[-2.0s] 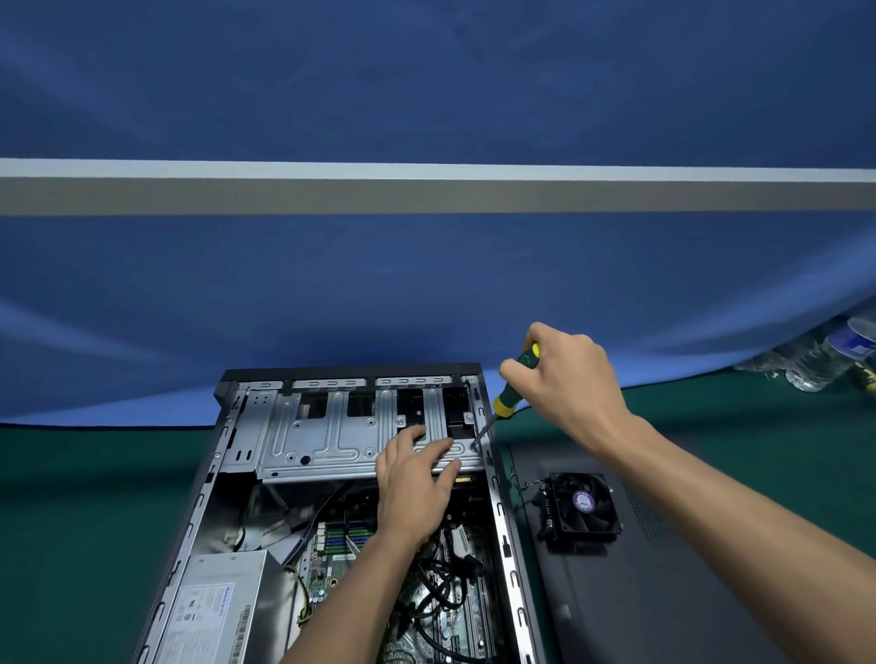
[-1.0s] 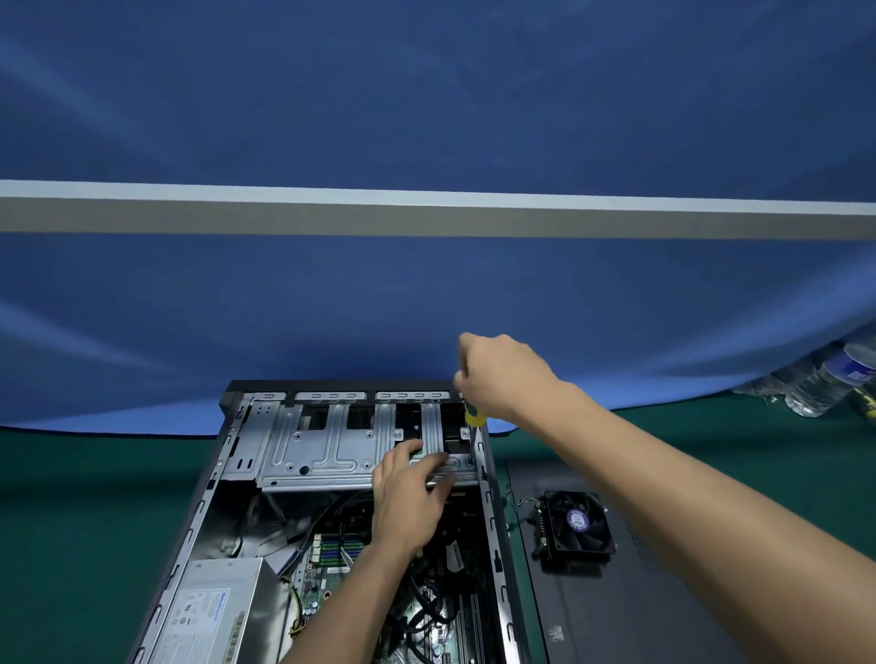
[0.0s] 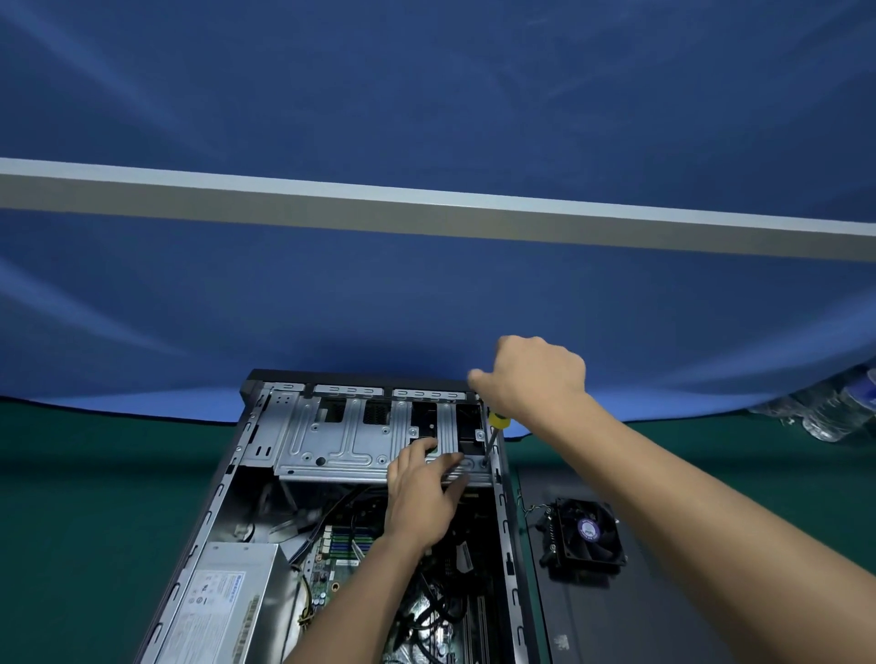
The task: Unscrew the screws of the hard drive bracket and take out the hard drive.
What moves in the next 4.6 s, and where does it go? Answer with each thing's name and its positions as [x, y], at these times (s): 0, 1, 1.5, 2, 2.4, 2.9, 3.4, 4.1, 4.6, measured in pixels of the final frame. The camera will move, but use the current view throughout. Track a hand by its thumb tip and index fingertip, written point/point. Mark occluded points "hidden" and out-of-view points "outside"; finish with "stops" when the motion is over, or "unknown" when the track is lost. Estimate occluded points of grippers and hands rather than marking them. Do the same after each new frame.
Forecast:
green and yellow screwdriver: [498, 420] [493, 416] [494, 423] [502, 421] [503, 420] [529, 412] [563, 441] [575, 494] [554, 534]
left hand: [465, 467]/[462, 446] [464, 469]/[462, 445] [470, 464]/[465, 446] [476, 458]/[485, 445] [473, 459]/[485, 447] [480, 455]/[479, 454] [459, 433]/[460, 432] [539, 489]/[544, 511] [506, 464]/[500, 487]
right hand: [491, 367]/[510, 375] [480, 371]/[490, 366] [482, 382]/[487, 368] [498, 372]/[504, 370] [485, 371]/[499, 368] [542, 374]/[553, 367] [585, 458]/[572, 455] [542, 497]/[550, 511] [533, 535]/[541, 556]

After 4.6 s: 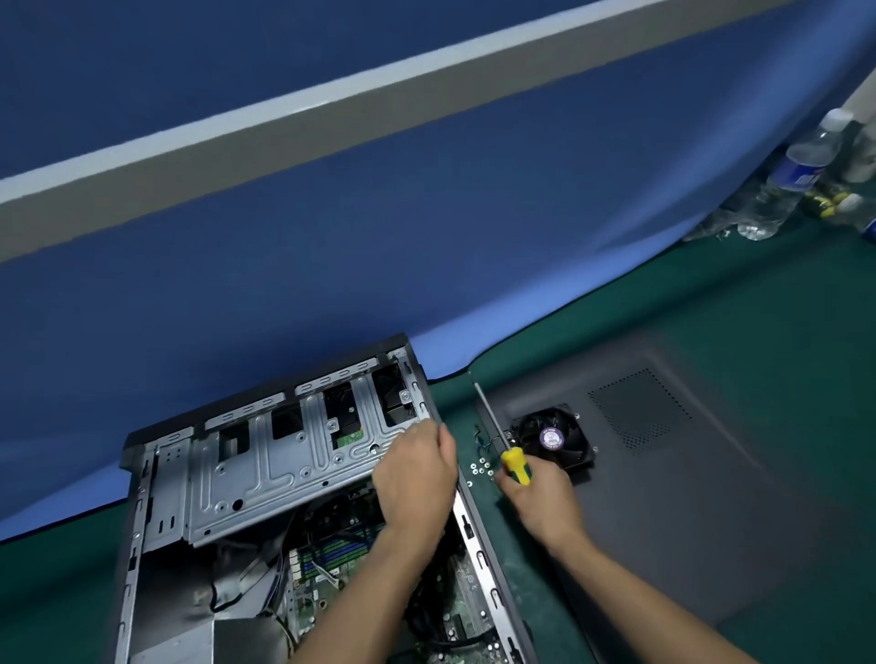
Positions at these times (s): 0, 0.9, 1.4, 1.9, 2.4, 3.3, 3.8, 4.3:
green and yellow screwdriver: [515, 461] [486, 452] [456, 452] [473, 464] [453, 508] [551, 496] [644, 532] [611, 556]
hard drive with blue and white label: hidden hidden [346, 437] [391, 484] [395, 542] [495, 495] [623, 522] [600, 539]
left hand: [435, 421]/[434, 449] [432, 429]/[436, 456] [402, 471]/[414, 487] [407, 491]/[398, 487] [401, 569]/[405, 554] [470, 512]/[445, 523] [503, 510]/[503, 529] [497, 502]/[502, 546]
right hand: [496, 471]/[508, 491] [462, 452]/[477, 478] [429, 447]/[464, 454] [451, 460]/[478, 471] [445, 498]/[463, 514] [496, 505]/[516, 481] [616, 528]/[622, 514] [598, 564]/[595, 534]

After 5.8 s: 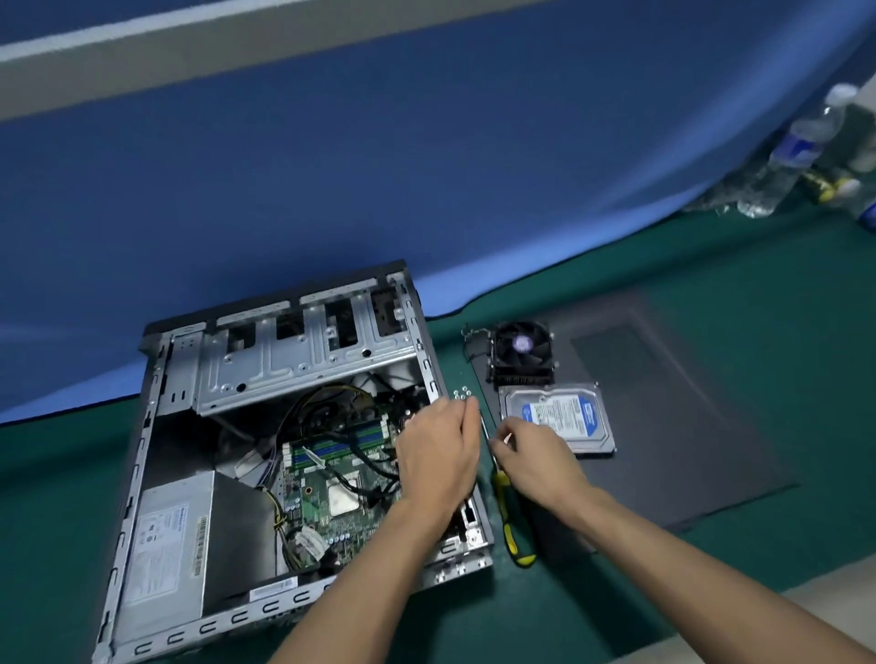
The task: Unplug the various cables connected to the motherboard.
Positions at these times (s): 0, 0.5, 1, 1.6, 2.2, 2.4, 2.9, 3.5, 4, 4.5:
black cable with orange connector: [445, 527] [445, 527] [445, 527] [440, 490] [435, 451] [370, 393] [332, 329] [349, 352] [366, 364] [366, 364]
left hand: [470, 396]/[464, 434] [389, 437]/[388, 440] [412, 442]/[417, 432] [451, 505]/[436, 519] [432, 445]/[427, 460] [354, 373]/[365, 384] [282, 293]/[295, 300] [323, 353]/[321, 360] [409, 413]/[404, 413] [422, 431]/[426, 416]
right hand: [493, 435]/[494, 438] [435, 362]/[444, 375] [436, 358]/[444, 379] [437, 358]/[444, 380] [434, 359]/[445, 371] [425, 384]/[426, 357] [358, 350]/[359, 367] [348, 337]/[360, 347] [380, 311]/[378, 322] [435, 343]/[438, 344]

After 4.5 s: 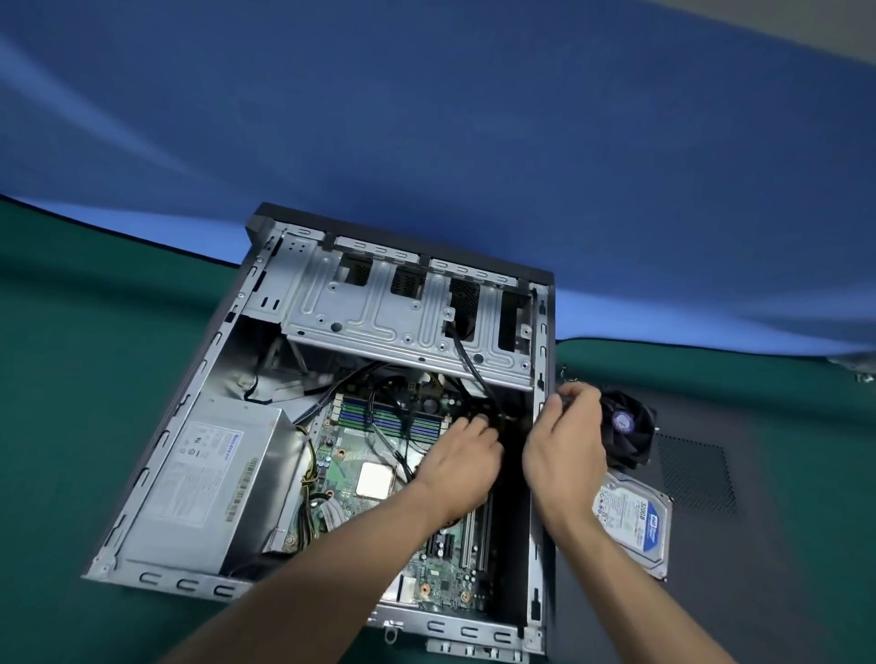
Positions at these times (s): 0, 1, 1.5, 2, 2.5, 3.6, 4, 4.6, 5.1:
black cable with yellow connector: hidden [498, 419] [500, 416] [502, 418] [501, 418] [496, 343] [463, 357] [461, 377] [461, 377]
left hand: [485, 461]/[494, 447] [486, 435]/[494, 435] [482, 438]/[491, 435] [483, 439]/[496, 440] [483, 440]/[496, 447] [465, 328]/[458, 329] [442, 336]/[438, 346] [452, 421]/[452, 433] [473, 436]/[474, 425]
right hand: [562, 393]/[561, 394] [560, 391]/[554, 400] [562, 393]/[556, 398] [561, 393]/[556, 400] [560, 391]/[554, 401] [517, 360]/[508, 380] [489, 333]/[489, 354] [540, 376]/[537, 386] [557, 401]/[557, 417]

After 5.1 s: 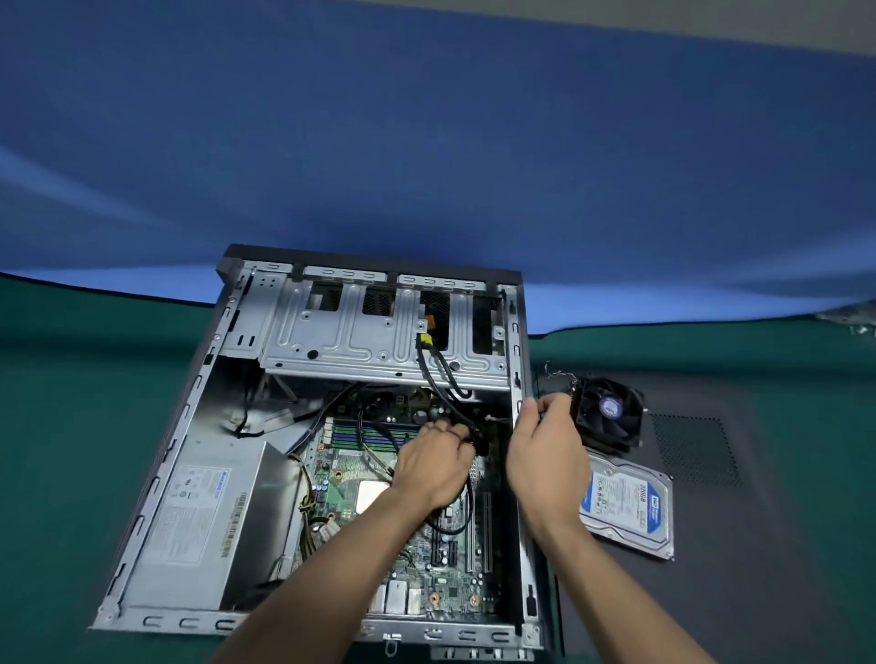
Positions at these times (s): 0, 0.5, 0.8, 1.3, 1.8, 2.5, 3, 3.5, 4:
black SATA data cable with white tag: [453, 528] [447, 515] [443, 508] [438, 496] [409, 488] [622, 496] [573, 467] [586, 509] [586, 509]
left hand: [464, 442]/[465, 431] [443, 447]/[460, 453] [456, 439]/[467, 445] [466, 449]/[468, 450] [430, 388]/[444, 402] [519, 392]/[545, 443] [545, 446]/[534, 473] [533, 423]/[537, 475] [400, 419]/[387, 424]
right hand: [535, 398]/[537, 413] [534, 395]/[534, 413] [533, 394]/[533, 415] [533, 392]/[536, 414] [525, 408]/[528, 407] [639, 526]/[672, 542] [578, 489]/[584, 500] [547, 427]/[538, 439] [531, 402]/[529, 414]

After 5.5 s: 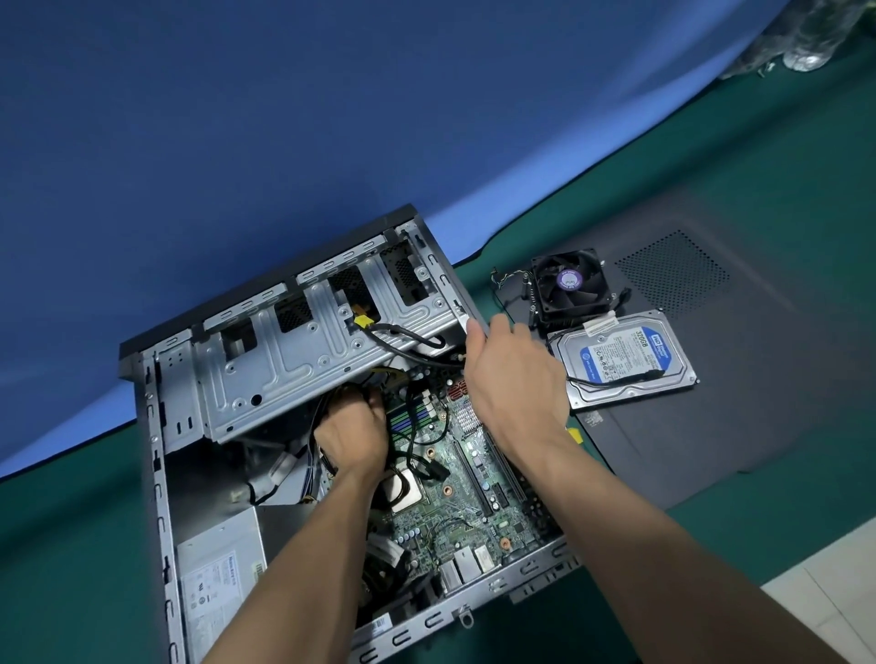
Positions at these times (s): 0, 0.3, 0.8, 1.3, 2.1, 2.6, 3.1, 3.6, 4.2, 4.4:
black SATA power cable with white tag: [401, 479] [399, 485] [394, 489] [410, 482] [450, 424] [548, 357] [625, 336] [565, 370] [622, 380] [622, 380]
left hand: [369, 404]/[371, 428] [370, 407]/[372, 428] [367, 399]/[370, 428] [390, 434]/[403, 454] [331, 326]/[314, 377] [408, 306]/[458, 341] [536, 343]/[547, 371] [521, 335]/[532, 368] [389, 396]/[382, 420] [397, 382]/[404, 420]
right hand: [476, 321]/[492, 335] [476, 320]/[491, 334] [475, 319]/[493, 330] [475, 318]/[492, 332] [462, 341]/[420, 358] [574, 329]/[616, 355] [644, 343]/[641, 349] [568, 347]/[563, 350] [477, 311]/[486, 327] [477, 312]/[486, 330]

